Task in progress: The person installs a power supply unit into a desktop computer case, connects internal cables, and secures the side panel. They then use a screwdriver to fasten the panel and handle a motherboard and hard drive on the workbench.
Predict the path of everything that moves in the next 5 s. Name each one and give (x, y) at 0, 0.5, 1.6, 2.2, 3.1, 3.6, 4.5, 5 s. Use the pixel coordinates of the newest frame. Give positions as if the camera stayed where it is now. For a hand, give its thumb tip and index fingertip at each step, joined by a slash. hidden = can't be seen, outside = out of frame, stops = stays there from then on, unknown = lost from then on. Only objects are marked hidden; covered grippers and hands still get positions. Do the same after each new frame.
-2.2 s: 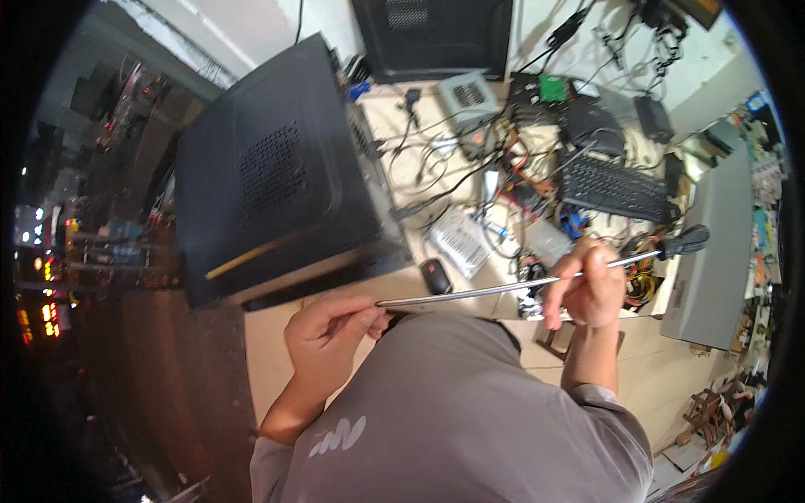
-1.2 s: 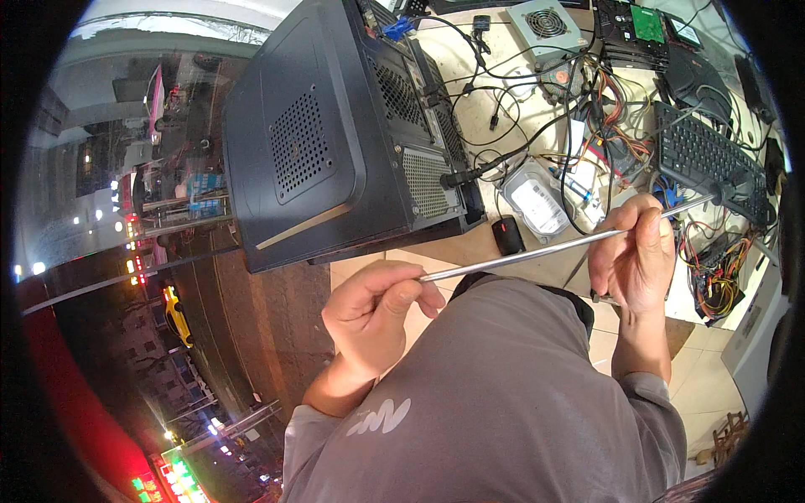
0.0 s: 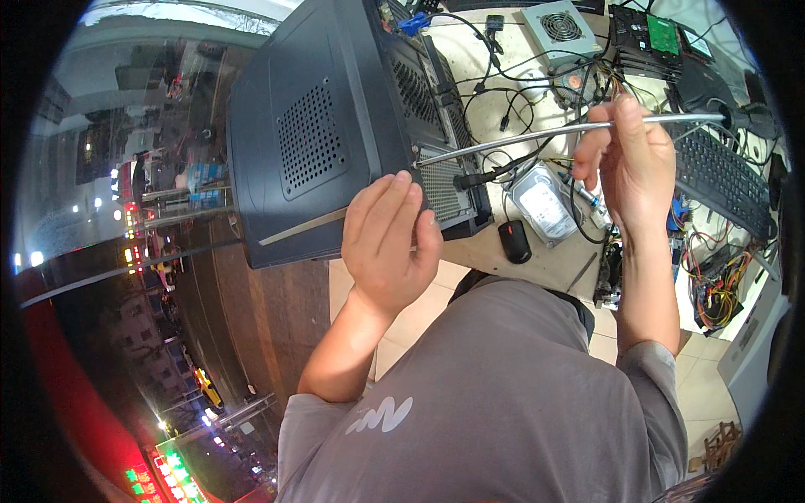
long screwdriver with black handle: (597, 124) (609, 110) (608, 94) (623, 102) (684, 276) (666, 295) (546, 243) (539, 198)
left hand: (421, 211)/(416, 188) (408, 174)/(405, 162) (424, 163)/(417, 140) (419, 166)/(414, 148) (403, 160)/(416, 148) (400, 157)/(413, 147) (393, 153)/(404, 145) (395, 153)/(406, 146)
right hand: (626, 98)/(591, 115) (587, 92)/(574, 107) (560, 86)/(542, 96) (537, 103)/(511, 112) (664, 242)/(645, 240) (646, 249)/(634, 250) (561, 279)/(562, 275) (547, 236)/(549, 224)

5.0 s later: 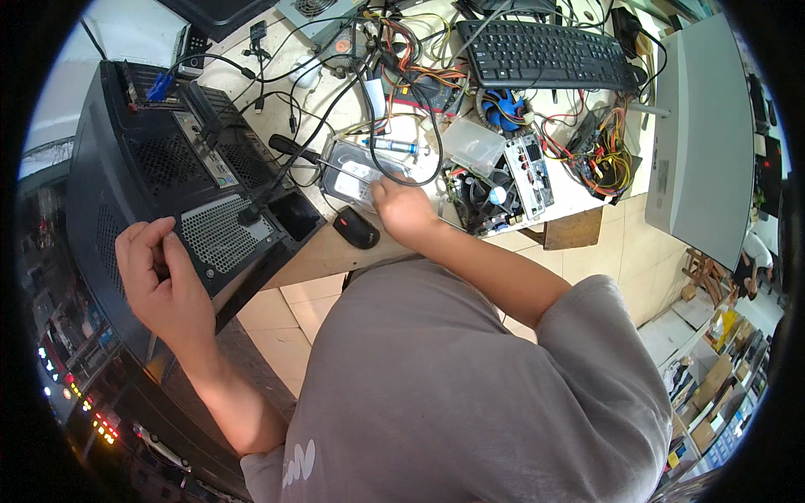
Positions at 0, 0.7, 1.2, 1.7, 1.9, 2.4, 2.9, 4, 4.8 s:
black keyboard: (548, 55) (550, 56) (559, 33) (561, 43) (506, 64) (446, 88) (468, 77) stops
left hand: (166, 232)/(170, 221) (169, 237)/(171, 226) (167, 239)/(171, 227) (166, 236)/(170, 227) (165, 237)/(168, 228) (163, 228)/(166, 219) (158, 206)/(160, 196) (333, 276)/(335, 264) (409, 297)/(410, 298)
right hand: (384, 207)/(380, 195) (562, 83)/(563, 86) (601, 44)/(597, 47) (612, 57)/(606, 63) (529, 80)/(521, 86) (448, 132)/(455, 128) (506, 186)/(506, 173) (519, 343)/(515, 343) (543, 319)/(541, 319)

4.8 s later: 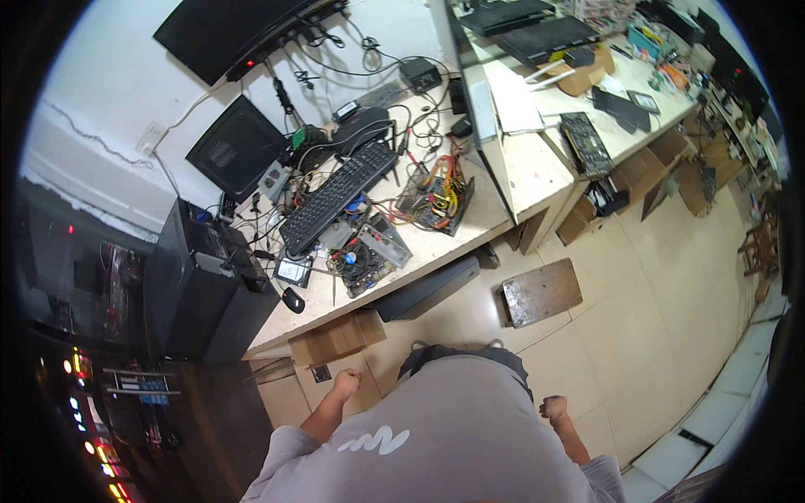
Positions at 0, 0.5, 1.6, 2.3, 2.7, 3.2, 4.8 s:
VGA cable with blue plug: (202, 216) (202, 216) (202, 216) (202, 216) (202, 216) (219, 209) (233, 225)
left hand: (361, 376)/(362, 377) (366, 414)/(366, 417) (376, 443)/(380, 446) (189, 377)/(191, 376) (168, 308)/(166, 307) stops
right hand: (542, 404)/(541, 405) (557, 345)/(555, 350) (246, 271)/(245, 264) (249, 272)/(253, 259) (212, 214)/(225, 218) (213, 209)/(225, 216) (249, 216)/(256, 212)

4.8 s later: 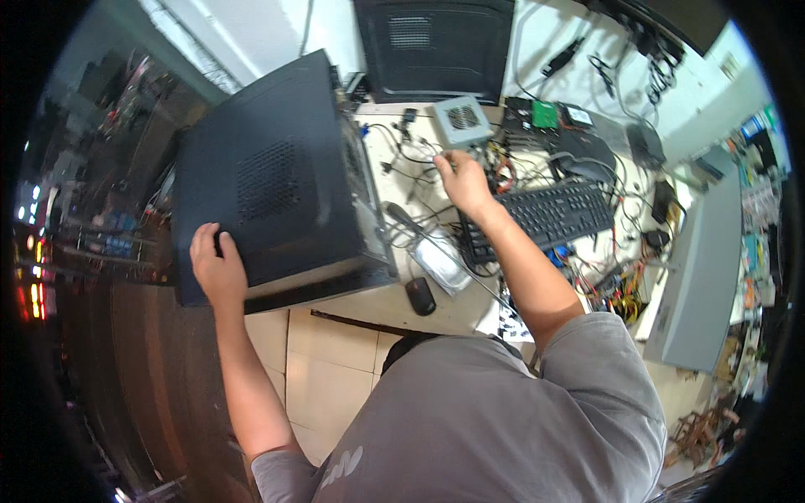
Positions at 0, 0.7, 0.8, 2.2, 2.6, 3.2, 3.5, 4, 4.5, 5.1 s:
left hand: (221, 234)/(214, 226) (219, 201)/(213, 192) (222, 198)/(217, 188) (445, 394)/(437, 391) (593, 379)/(584, 376) (673, 324)/(659, 307) (678, 308)/(660, 296) (675, 319)/(665, 317) (679, 318)/(670, 318) (680, 324)/(667, 321)
right hand: (436, 161)/(443, 159) (497, 414)/(497, 415) (485, 440)/(485, 442) (513, 494)/(509, 494) (524, 495)/(520, 494) (607, 475)/(603, 476) (635, 456)/(633, 457) (666, 408)/(663, 409) (684, 377)/(681, 378) (702, 318)/(700, 321)

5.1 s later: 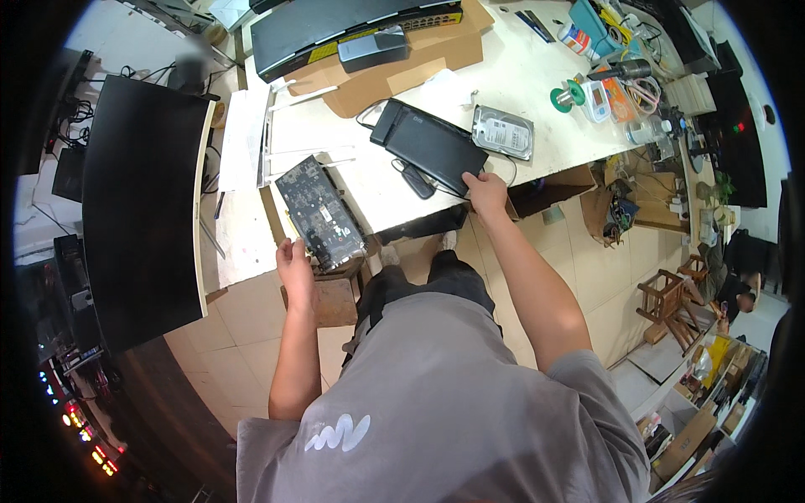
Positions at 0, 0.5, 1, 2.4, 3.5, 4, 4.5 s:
white tissue: (447, 91) (447, 91) (439, 95) (365, 418) (253, 453) (204, 438) (175, 421)
left hand: (298, 238)/(292, 237) (294, 246)/(288, 243) (284, 287)/(280, 283) (353, 414)/(355, 410) (265, 450)/(251, 442) (211, 430)/(210, 428) (180, 417)/(182, 409)
right hand: (465, 175)/(480, 177) (458, 139)/(468, 126) (447, 101)/(446, 98) (374, 412)/(369, 405) (255, 455)/(252, 448) (206, 439)/(201, 430) (181, 421)/(177, 418)

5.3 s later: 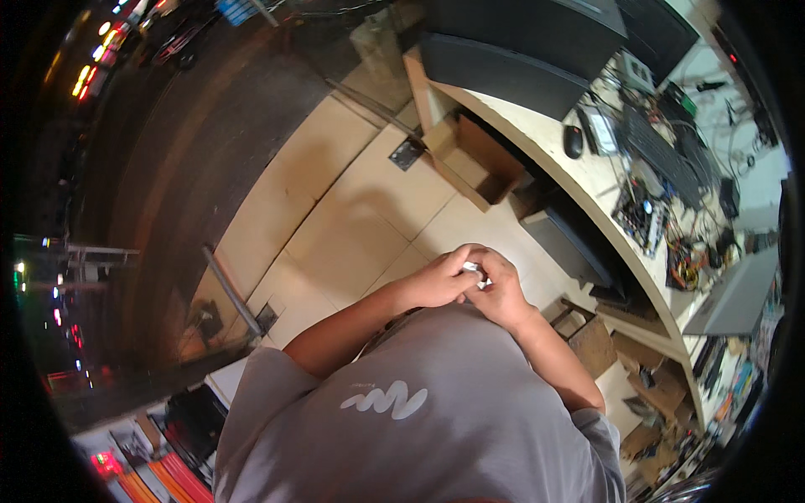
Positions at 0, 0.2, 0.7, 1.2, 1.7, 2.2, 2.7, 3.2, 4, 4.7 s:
white tissue: (474, 270) (451, 260) (395, 235) (345, 212) (483, 203) (540, 138) (558, 128) (576, 130) stops
motherboard with fan and I/O shield: (639, 216) (639, 216) (639, 216) (639, 216) (639, 216) (639, 216) (639, 216) (624, 224) (663, 238) (674, 236)
left hand: (475, 274)/(484, 252) (463, 266)/(477, 248) (362, 231)/(369, 209) (358, 224)/(372, 209) (469, 209)/(476, 205) (525, 143)/(527, 135) (534, 140)/(539, 126) (603, 194)/(597, 186) (611, 181)/(607, 175) (621, 180)/(617, 180)
right hand: (462, 282)/(464, 259) (448, 272)/(446, 254) (357, 240)/(345, 225) (350, 237)/(359, 228) (497, 253)/(502, 243) (571, 260)/(570, 258) (641, 252)/(646, 252) (640, 240)/(644, 253) (674, 264)/(670, 263) (683, 274)/(678, 271)

